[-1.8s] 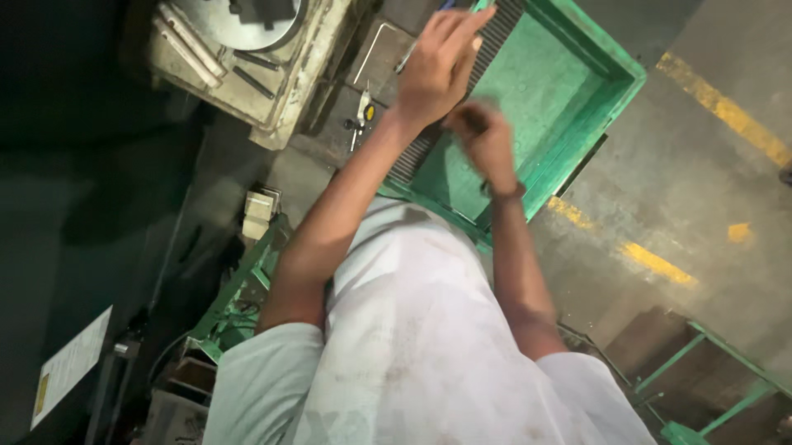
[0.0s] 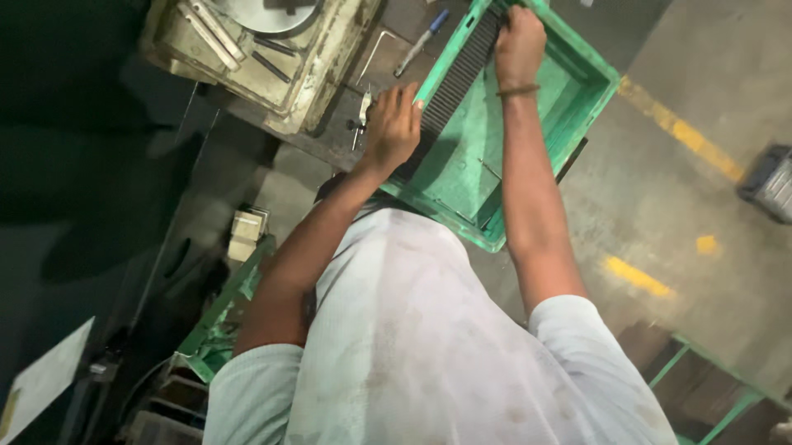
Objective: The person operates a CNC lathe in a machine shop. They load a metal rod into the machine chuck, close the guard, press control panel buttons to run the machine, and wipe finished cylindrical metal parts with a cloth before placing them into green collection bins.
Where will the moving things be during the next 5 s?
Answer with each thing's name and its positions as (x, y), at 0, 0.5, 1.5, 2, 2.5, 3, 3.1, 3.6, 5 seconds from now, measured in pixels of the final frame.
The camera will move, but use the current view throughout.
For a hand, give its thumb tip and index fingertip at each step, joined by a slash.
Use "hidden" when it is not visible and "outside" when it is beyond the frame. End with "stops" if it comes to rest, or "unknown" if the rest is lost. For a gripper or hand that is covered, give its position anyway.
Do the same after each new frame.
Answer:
left hand: (433, 84)/(427, 60) (433, 84)/(431, 66) (415, 105)/(421, 80) (490, 268)/(512, 282) (473, 404)/(473, 416) outside outside outside outside

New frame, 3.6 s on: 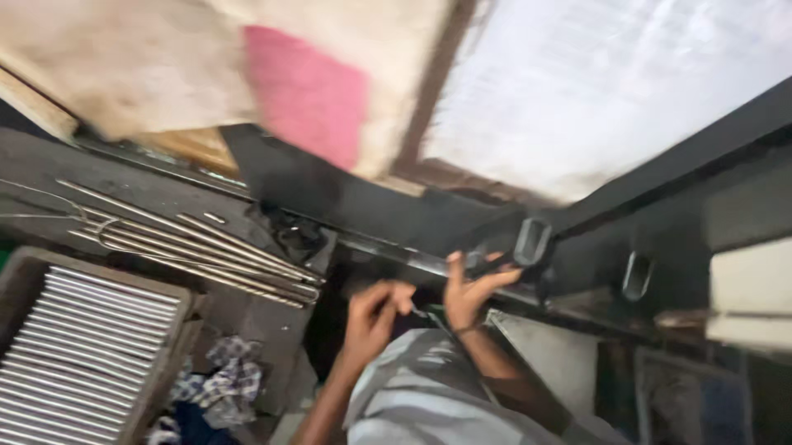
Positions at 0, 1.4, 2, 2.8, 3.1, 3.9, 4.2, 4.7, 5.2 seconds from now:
sliding guard door with papers attached: (415, 204) (233, 135) (225, 122) (268, 152) (251, 117) (214, 133) (210, 133) (203, 117) (198, 137)
plain dark sliding guard door: (656, 235) (656, 235) (656, 235) (656, 235) (656, 235) (638, 268) (636, 272) (634, 278) (634, 278)
small shiny hollow metal sleeve: hidden hidden (498, 200) (262, 212) (295, 181) (310, 193) (307, 194) (299, 202) (296, 204)
left hand: (393, 301)/(405, 293) (248, 180)/(232, 178) (483, 214)/(481, 199) (286, 214)/(273, 205) (310, 183)/(298, 176) (303, 202)/(303, 184) (306, 198)/(303, 186) (292, 198)/(293, 185) (285, 200)/(288, 187)
right hand: (456, 263)/(518, 263) (507, 13)/(496, 15) (486, 203)/(490, 199) (757, 419)/outside (568, 342)/(598, 328) (571, 295)/(603, 295) (537, 311)/(564, 318) (389, 225)/(391, 214) (430, 60)/(417, 59)

